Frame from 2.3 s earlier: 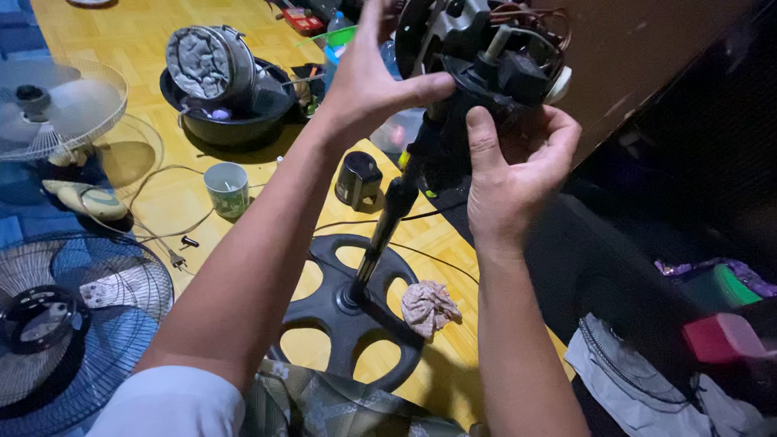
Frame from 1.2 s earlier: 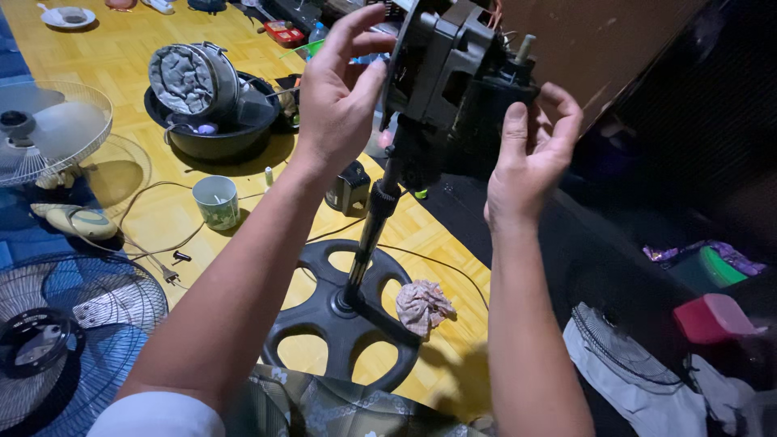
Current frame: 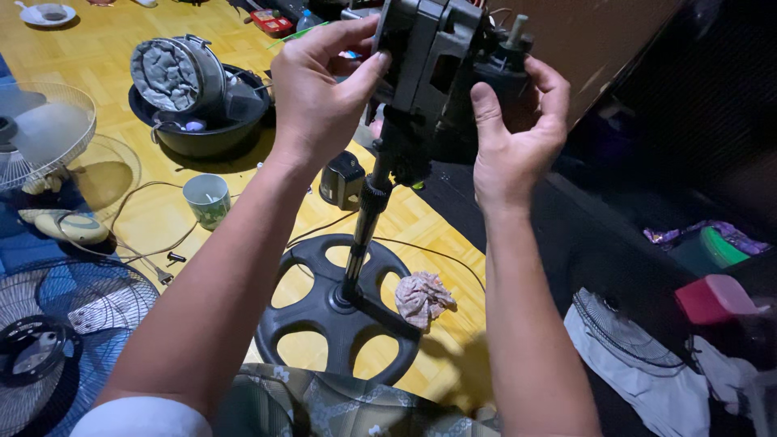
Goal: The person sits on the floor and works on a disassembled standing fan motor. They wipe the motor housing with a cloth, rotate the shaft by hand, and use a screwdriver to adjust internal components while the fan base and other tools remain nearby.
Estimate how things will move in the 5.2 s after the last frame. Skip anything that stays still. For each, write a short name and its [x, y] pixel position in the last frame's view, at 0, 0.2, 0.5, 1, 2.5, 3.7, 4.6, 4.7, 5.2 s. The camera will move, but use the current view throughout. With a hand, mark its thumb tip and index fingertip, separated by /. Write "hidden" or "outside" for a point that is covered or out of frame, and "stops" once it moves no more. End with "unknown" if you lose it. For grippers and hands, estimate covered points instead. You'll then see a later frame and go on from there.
black standing fan with exposed motor: [443, 75] [440, 77] [436, 76] [433, 72] [444, 74] [439, 71] [444, 68] [445, 66] [428, 81]
left hand: [385, 54]/[386, 16] [379, 47]/[382, 13] [371, 48]/[376, 17] [363, 45]/[371, 22] [378, 53]/[383, 23] [372, 52]/[378, 23] [352, 76]/[365, 78] [377, 107]/[374, 76] [367, 92]/[390, 94]
right hand: [473, 86]/[516, 63] [472, 91]/[512, 65] [479, 102]/[515, 70] [459, 108]/[503, 85] [526, 120]/[546, 86] [482, 109]/[520, 75] [508, 106]/[543, 79] [507, 111]/[544, 85] [464, 116]/[515, 101]

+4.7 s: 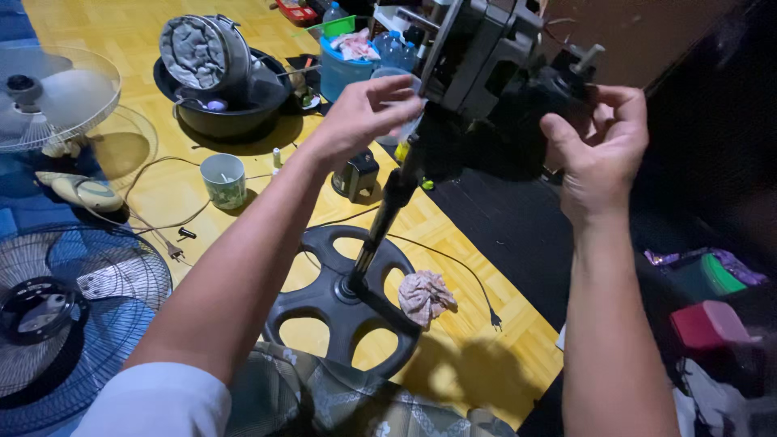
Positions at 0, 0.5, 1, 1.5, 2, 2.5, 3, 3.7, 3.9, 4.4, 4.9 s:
black standing fan with exposed motor: [492, 73] [472, 85] [469, 83] [467, 83] [461, 64] [463, 68] [464, 59] [465, 64] [463, 63] [467, 60] [477, 65]
left hand: [418, 106]/[415, 75] [407, 89]/[427, 94] [400, 77]/[420, 92] [402, 79]/[418, 88] [418, 76]/[386, 6] [414, 64]/[402, 7] [414, 52]/[426, 3] [466, 101]/outside [466, 102]/[445, 6] [466, 101]/[459, 20] [475, 105]/[478, 21]
right hand: [548, 123]/[588, 101] [507, 123]/[561, 114] [442, 112]/[500, 103] [451, 113]/[501, 102] [437, 103]/[490, 84] [509, 129]/[577, 93] [465, 112]/[545, 40] [515, 95]/[548, 44] [528, 93]/[539, 54] [521, 94]/[537, 58] [473, 110]/[529, 57]

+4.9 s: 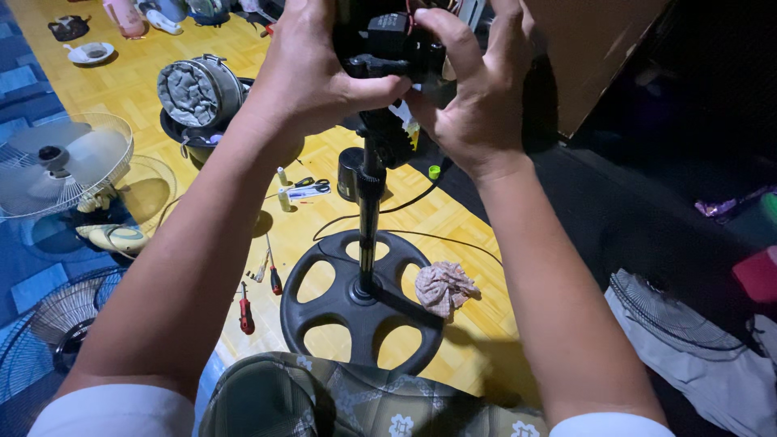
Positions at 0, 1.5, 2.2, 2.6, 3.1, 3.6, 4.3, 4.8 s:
black standing fan with exposed motor: [382, 42] [377, 43] [364, 44] [354, 40] [360, 42] [357, 46] [358, 46] [351, 42]
left hand: [395, 85]/outside outside [335, 6]/[344, 11] outside outside outside/[336, 12] outside outside
right hand: [401, 90]/[427, 21] [385, 105]/[418, 24] [364, 104]/[395, 30] [373, 103]/[410, 28] [380, 102]/[413, 37] [368, 104]/[404, 34] stops

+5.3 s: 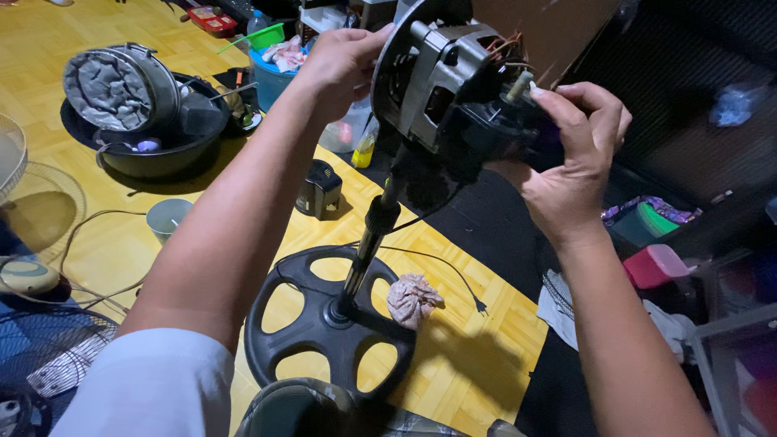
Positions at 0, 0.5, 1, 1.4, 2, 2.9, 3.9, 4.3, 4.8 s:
black standing fan with exposed motor: [444, 95] [446, 95] [449, 97] [459, 91] [506, 98] [491, 110] [493, 115] stops
left hand: [392, 32]/[390, 58] [391, 40]/[405, 35] [402, 28]/[393, 64] [397, 28]/[381, 1] [489, 157]/[469, 44] [501, 153]/[491, 81] [497, 160]/[487, 92] [495, 155]/[487, 94] [503, 154]/[487, 90]
right hand: [480, 163]/[530, 108] [479, 164]/[533, 110] [483, 163]/[535, 108] [482, 157]/[538, 108] [513, 158]/[575, 93] [531, 115]/[542, 80] [578, 109]/[544, 91] [570, 121]/[541, 87] [576, 131]/[538, 97]

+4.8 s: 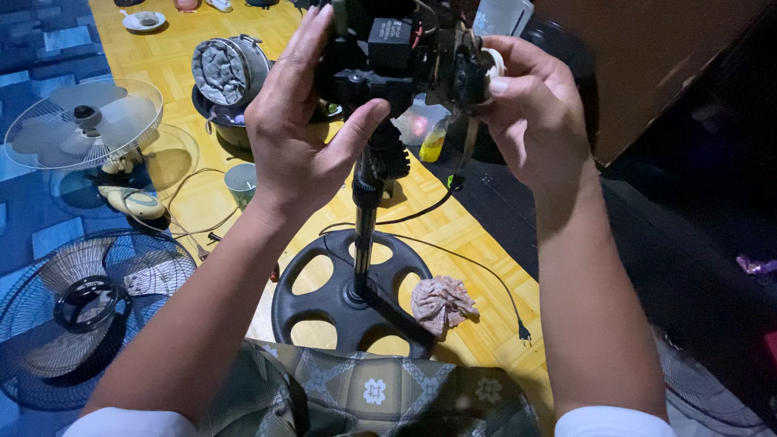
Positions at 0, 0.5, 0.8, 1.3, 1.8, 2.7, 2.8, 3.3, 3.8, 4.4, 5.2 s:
black standing fan with exposed motor: [379, 58] [387, 57] [384, 56] [394, 53] [382, 55] [387, 53] [386, 52] [385, 54] [383, 51] [380, 47] [389, 59]
left hand: [387, 102]/[324, 17] [401, 104]/[335, 18] [400, 97]/[337, 32] [373, 91]/[327, 37] [359, 93]/[319, 33] [362, 90]/[327, 26] [363, 87]/[328, 31] [363, 95]/[319, 39] [358, 90]/[313, 47] [351, 90]/[307, 43] [411, 211]/[345, 152]
right hand: [500, 84]/[467, 47] [478, 94]/[466, 44] [466, 93]/[457, 40] [482, 85]/[470, 37] [480, 91]/[466, 43] [460, 101]/[460, 53] [463, 100]/[462, 51] [463, 98]/[461, 52] [460, 101]/[462, 53] [457, 107]/[462, 55] [462, 104]/[463, 54]

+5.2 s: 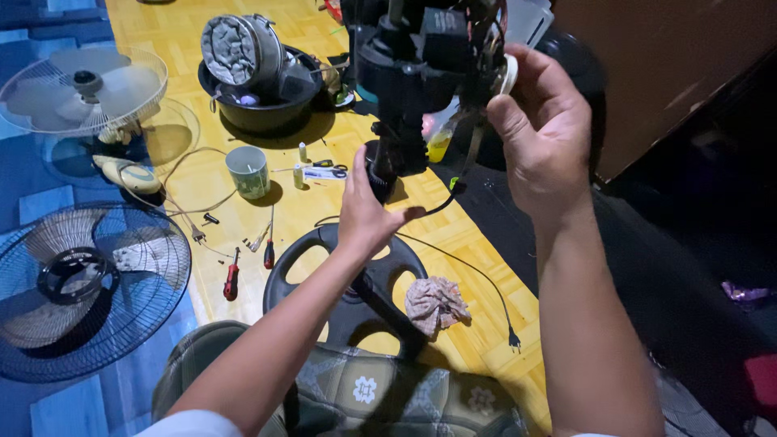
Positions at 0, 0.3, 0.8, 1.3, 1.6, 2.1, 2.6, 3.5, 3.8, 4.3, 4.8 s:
black standing fan with exposed motor: [419, 55] [416, 72] [377, 114] [415, 48] [426, 33] [425, 36] [427, 31] [418, 34] [421, 31] [435, 36] [436, 40]
left hand: [421, 211]/[361, 146] [394, 189]/[377, 149] [371, 178]/[360, 123] [401, 137]/[331, 70] [440, 84]/outside [431, 86]/[377, 5] [444, 98]/[367, 10] [425, 100]/[360, 13] [430, 96]/[373, 12] [413, 90]/[391, 26] [418, 96]/[387, 26]
right hand: [495, 106]/[498, 57] [498, 88]/[499, 64] [492, 94]/[492, 79] [488, 85]/[493, 38] [497, 82]/[502, 28] [497, 79]/[496, 33] [484, 81]/[491, 29] [476, 84]/[481, 32] [478, 85]/[484, 35] [498, 80]/[504, 40] [492, 91]/[512, 69]

